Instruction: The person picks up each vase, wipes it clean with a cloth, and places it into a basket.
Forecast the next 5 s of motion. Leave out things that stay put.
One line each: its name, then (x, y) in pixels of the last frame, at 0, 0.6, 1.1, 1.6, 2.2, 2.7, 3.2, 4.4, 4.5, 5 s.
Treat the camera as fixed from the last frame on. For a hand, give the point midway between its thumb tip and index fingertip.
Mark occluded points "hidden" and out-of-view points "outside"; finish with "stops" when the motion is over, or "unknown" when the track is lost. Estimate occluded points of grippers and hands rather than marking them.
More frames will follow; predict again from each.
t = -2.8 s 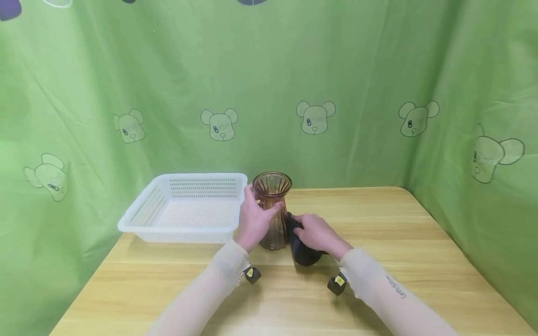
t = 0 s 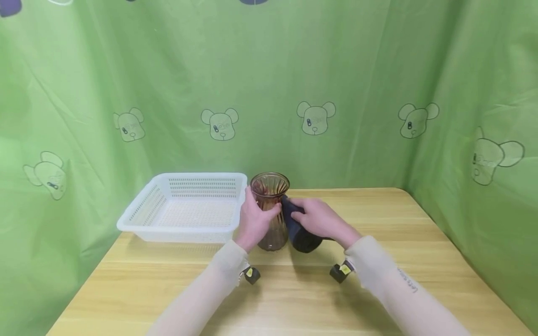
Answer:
dark folded cloth: (301, 229) (304, 239) (303, 233) (301, 224) (305, 241) (302, 220) (305, 244) (303, 220) (303, 222) (305, 235)
right hand: (301, 206) (302, 218) (300, 212) (301, 201) (303, 221) (302, 197) (303, 223) (304, 199) (303, 201) (304, 214)

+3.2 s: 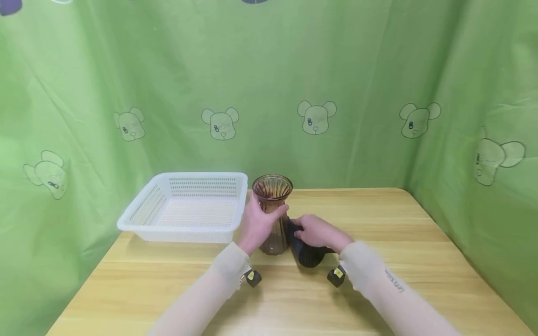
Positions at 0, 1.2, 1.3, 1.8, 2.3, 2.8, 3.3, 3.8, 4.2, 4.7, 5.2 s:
dark folded cloth: (306, 245) (304, 221) (304, 222) (305, 236) (308, 234) (305, 220) (308, 243) (306, 218) (305, 231) (307, 237) (305, 216)
right hand: (304, 224) (305, 199) (304, 202) (305, 215) (307, 213) (308, 197) (307, 222) (306, 197) (304, 210) (306, 217) (306, 193)

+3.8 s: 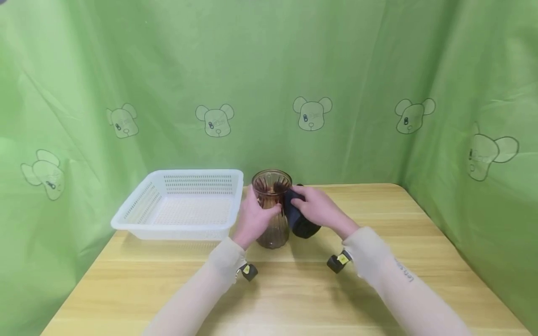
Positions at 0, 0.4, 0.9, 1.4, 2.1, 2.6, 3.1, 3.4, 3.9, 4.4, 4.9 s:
dark folded cloth: (301, 215) (301, 228) (302, 234) (300, 213) (303, 236) (302, 213) (302, 231) (303, 235) (302, 213) (304, 231) (303, 229)
right hand: (302, 194) (300, 207) (301, 214) (301, 190) (302, 215) (303, 191) (301, 211) (301, 216) (303, 191) (302, 211) (302, 208)

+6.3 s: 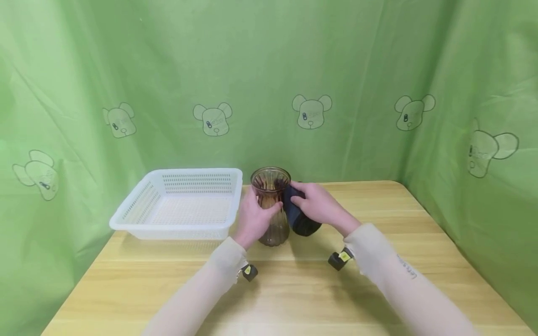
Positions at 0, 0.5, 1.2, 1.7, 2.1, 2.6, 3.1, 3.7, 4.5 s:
dark folded cloth: (301, 213) (300, 231) (299, 213) (299, 232) (300, 231) (297, 212) (300, 237) (297, 211) (302, 233)
right hand: (302, 189) (301, 210) (303, 189) (299, 211) (300, 210) (299, 190) (301, 217) (299, 190) (300, 213)

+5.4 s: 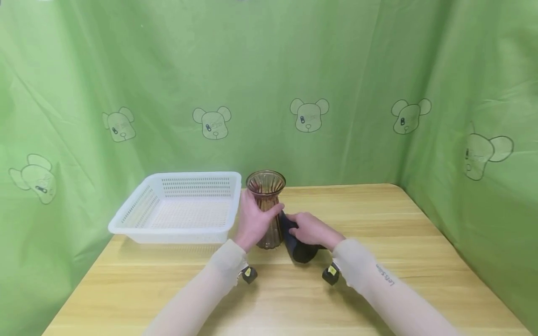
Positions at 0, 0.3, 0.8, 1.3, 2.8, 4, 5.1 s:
brown ribbed glass vase: (267, 209) (266, 209) (268, 209) (266, 209) (265, 208) (236, 183) (212, 178)
dark folded cloth: (299, 241) (297, 233) (293, 219) (299, 241) (298, 235) (299, 220) (299, 220)
left hand: (284, 194) (281, 194) (282, 196) (282, 195) (281, 194) (256, 166) (229, 158)
right hand: (299, 219) (298, 212) (298, 196) (299, 219) (303, 217) (285, 195) (248, 194)

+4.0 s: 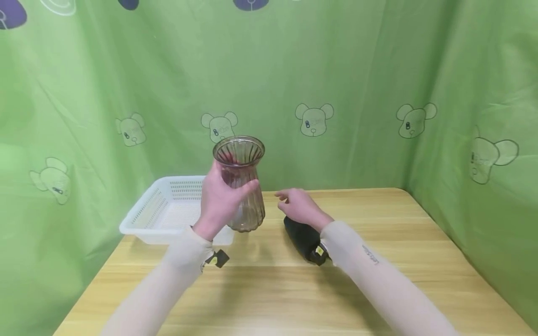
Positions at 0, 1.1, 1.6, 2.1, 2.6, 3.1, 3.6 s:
brown ribbed glass vase: (242, 185) (219, 180) (208, 176) (190, 175) (188, 184) (189, 192) (187, 201)
left hand: (261, 169) (235, 161) (226, 158) (212, 161) (214, 177) (216, 192) (219, 205)
right hand: (290, 198) (254, 196) (246, 201) (249, 204) stops

